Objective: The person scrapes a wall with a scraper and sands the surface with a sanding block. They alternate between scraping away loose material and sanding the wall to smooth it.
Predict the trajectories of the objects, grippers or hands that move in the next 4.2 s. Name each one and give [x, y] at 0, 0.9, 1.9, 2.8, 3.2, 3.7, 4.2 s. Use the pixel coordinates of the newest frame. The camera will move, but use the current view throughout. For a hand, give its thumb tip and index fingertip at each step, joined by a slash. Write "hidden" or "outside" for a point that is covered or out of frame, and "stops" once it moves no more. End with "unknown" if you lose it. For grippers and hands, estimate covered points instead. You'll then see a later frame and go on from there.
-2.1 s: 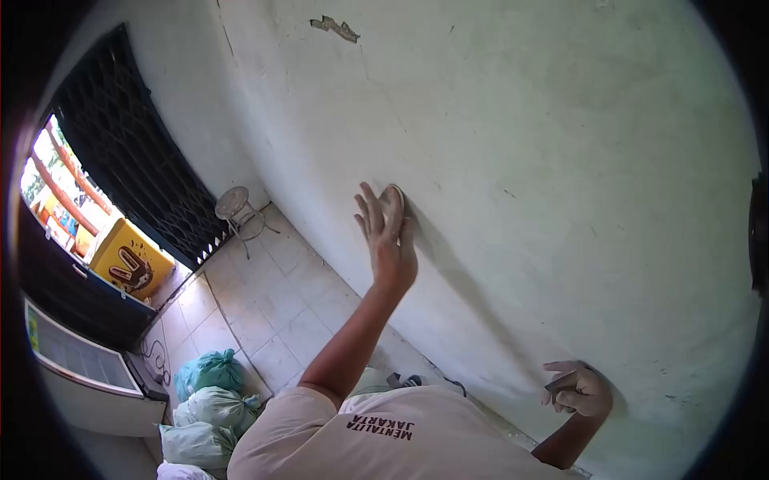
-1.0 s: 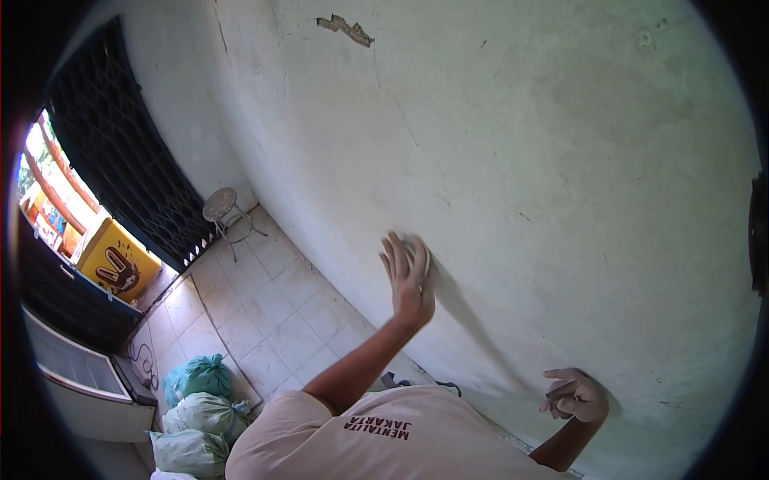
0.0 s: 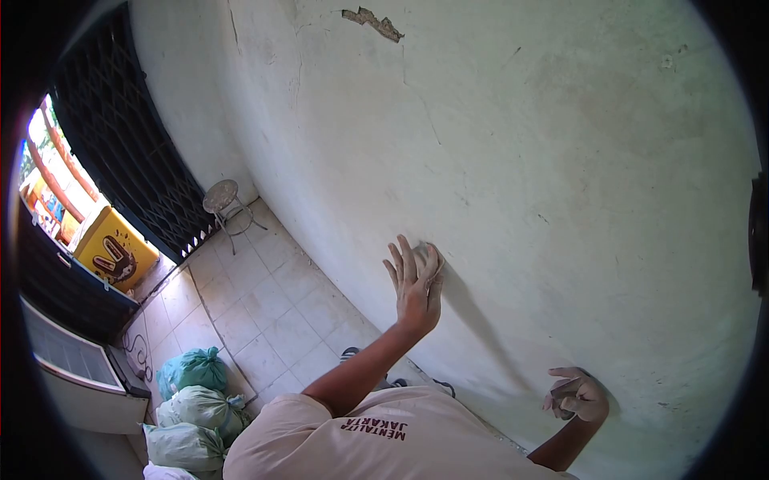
metal scraper: [565, 392] [474, 344] [416, 281] stops
folded sandpaper sanding pad: [425, 262] [400, 322] [370, 301] [371, 306] [369, 304] [363, 303] [369, 301]
left hand: [438, 275]/[433, 243] [402, 328]/[409, 326] [384, 302]/[377, 299] [387, 309]/[376, 302] [387, 310]/[377, 304] [383, 304]/[370, 300] [385, 304]/[380, 302]
right hand: [562, 402]/[552, 372] [475, 327]/[472, 328] [430, 266]/[424, 274] [432, 262]/[426, 270] [430, 261]/[426, 271] [431, 260]/[422, 265] [430, 259]/[424, 265]

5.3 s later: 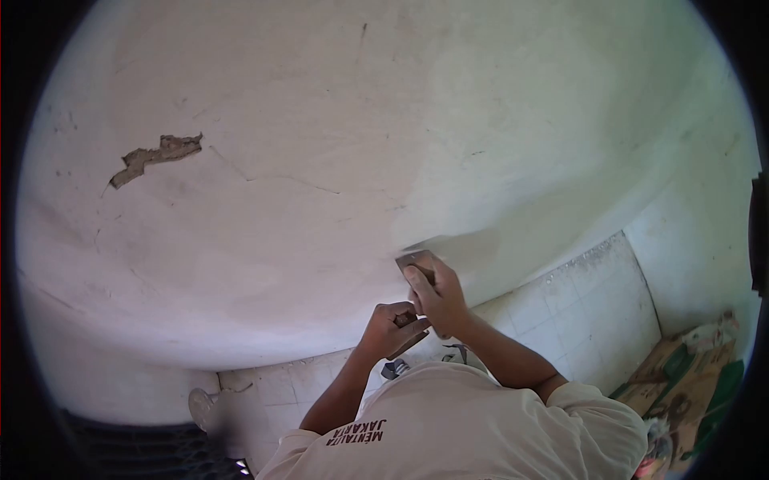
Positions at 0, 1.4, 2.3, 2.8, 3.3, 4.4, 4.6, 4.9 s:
metal scraper: [423, 281] [603, 191] [602, 193] stops
folded sandpaper sanding pad: [407, 332] [407, 277] [384, 266] [379, 266] [363, 263] [386, 267] [407, 276] [411, 271]
left hand: [426, 323]/[422, 319] [404, 268]/[390, 257] [397, 265]/[366, 260] [397, 262]/[366, 251] [385, 253]/[347, 246] [411, 265]/[381, 253] [430, 274]/[403, 262] [430, 275]/[401, 264]
right hand: [410, 272]/[410, 276] [600, 205]/[595, 196] [601, 209]/[592, 195] [599, 210]/[592, 198] [598, 209]/[593, 198] [596, 203]/[587, 189] stops

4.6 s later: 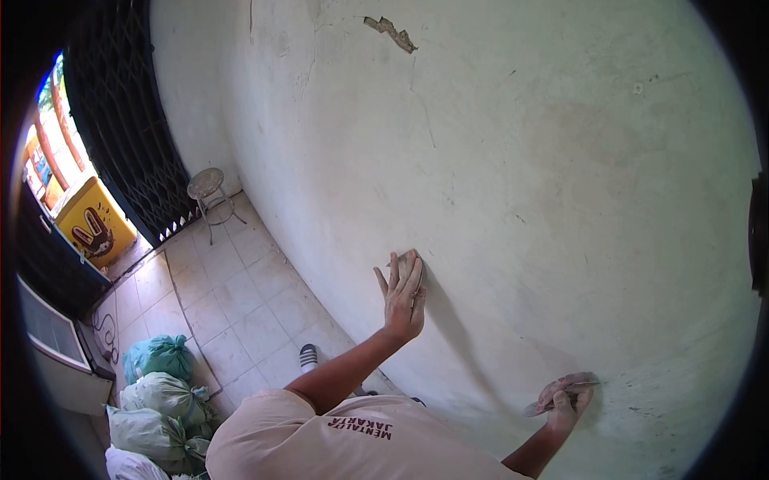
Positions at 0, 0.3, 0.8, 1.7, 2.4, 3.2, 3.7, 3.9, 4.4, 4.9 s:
metal scraper: [565, 394] [566, 395] [565, 395] [483, 367] [412, 307] [398, 303] [395, 298] [399, 290] [400, 298] [394, 301]
folded sandpaper sanding pad: [408, 266] [414, 264] [417, 245] [371, 323] [318, 289] [307, 288] [307, 279] [306, 277] stops
left hand: [419, 287]/[418, 256] [418, 284]/[416, 251] [429, 262]/[420, 227] [375, 325]/[375, 321] [330, 259]/[322, 279] [331, 271]/[322, 281] [332, 261]/[325, 272] [331, 261]/[325, 271] stops
right hand: [559, 393]/[566, 381] [561, 395]/[566, 384] [560, 397]/[565, 386] [484, 354]/[482, 348] [415, 293]/[415, 295] [413, 284]/[413, 285] [414, 281]/[411, 284] [415, 272]/[415, 275] [414, 281]/[414, 283] [409, 284]/[408, 287]

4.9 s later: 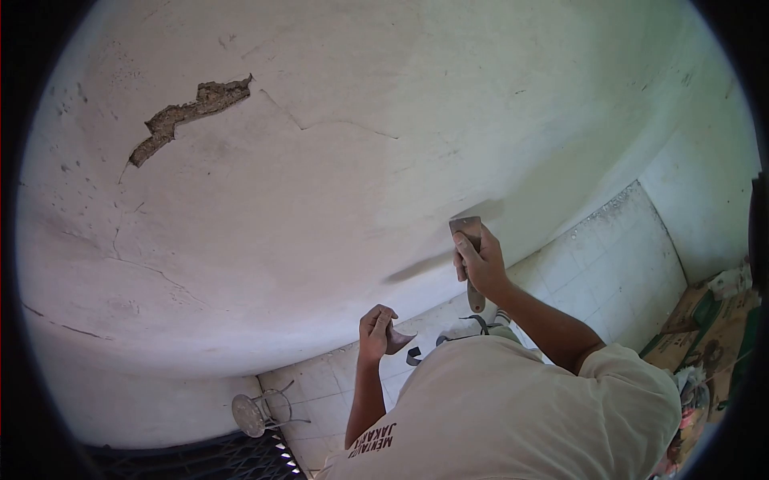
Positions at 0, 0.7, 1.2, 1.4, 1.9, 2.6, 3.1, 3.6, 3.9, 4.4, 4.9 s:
metal scraper: [470, 256] [458, 252] [462, 256] [460, 252] [453, 247] [463, 261] [457, 251] [445, 245] [452, 258] [495, 234] [599, 154]
folded sandpaper sanding pad: [398, 340] [393, 335] [394, 337] [395, 338] [394, 340] [394, 341] [395, 343] [389, 342] [384, 341] [388, 327] [411, 265]
left hand: [387, 308]/[394, 318] [383, 305]/[391, 316] [382, 307]/[390, 318] [383, 309]/[391, 319] [382, 310]/[390, 320] [384, 312]/[391, 322] [382, 315]/[390, 324] [377, 319]/[382, 326] [388, 325]/[376, 330] [382, 314]/[379, 320] [411, 254]/[412, 269]
right hand: [457, 235]/[457, 237] [444, 231]/[444, 235] [448, 235]/[447, 237] [448, 231]/[446, 233] [439, 226]/[438, 227] [448, 239]/[447, 242] [440, 228]/[439, 231] [428, 224]/[429, 228] [433, 235]/[432, 239] [480, 220]/[479, 223] [591, 151]/[594, 155]

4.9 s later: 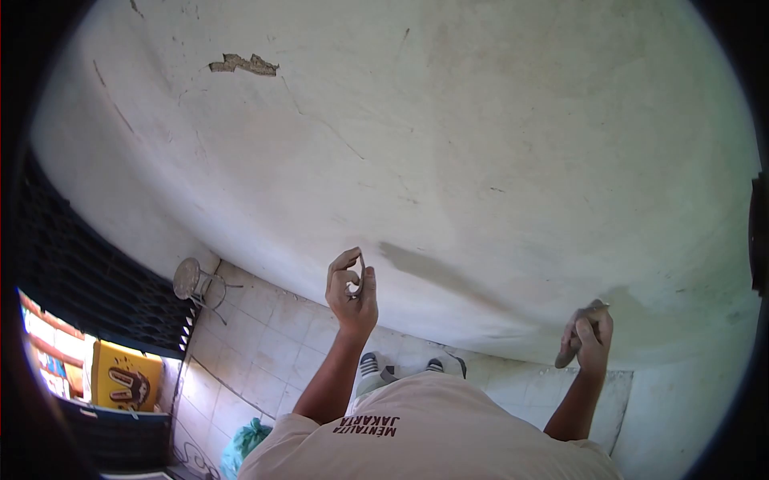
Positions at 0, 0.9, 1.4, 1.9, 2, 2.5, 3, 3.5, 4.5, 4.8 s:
folded sandpaper sanding pad: [359, 276] [405, 271] [417, 277] [396, 287] [382, 270] [426, 284] [385, 276] [428, 283] [446, 303] [415, 294]
left hand: [367, 269]/[357, 280] [413, 261]/[406, 278] [424, 268]/[418, 283] [402, 275]/[397, 291] [385, 262]/[380, 277] [430, 275]/[424, 289] [392, 268]/[385, 281] [435, 280]/[428, 290] [453, 306]/[445, 311] [420, 291]/[411, 299]
right hand: [579, 318]/[580, 324] [593, 335]/[586, 326] [590, 341]/[585, 328] [590, 336]/[584, 326] [589, 337]/[583, 327] stops

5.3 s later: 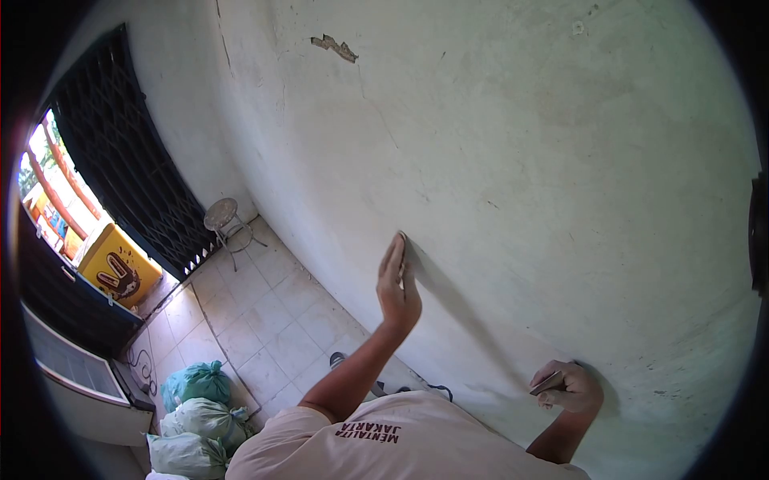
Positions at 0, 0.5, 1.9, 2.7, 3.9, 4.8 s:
metal scraper: [548, 382] [539, 379] [351, 285] [312, 194] hidden hidden
folded sandpaper sanding pad: [402, 258] [426, 310] [341, 311] [545, 369] [596, 411] [615, 437]
left hand: [406, 262]/[399, 237] [432, 320]/[436, 298] [345, 307]/[358, 301] [307, 197]/[314, 212] [337, 185]/[353, 200] [409, 295]/[409, 311]
right hand: [538, 398]/[536, 386] [530, 393]/[528, 382] [337, 315]/[343, 306] [541, 363]/[564, 369] [604, 408]/[616, 419] [615, 429]/[623, 437]

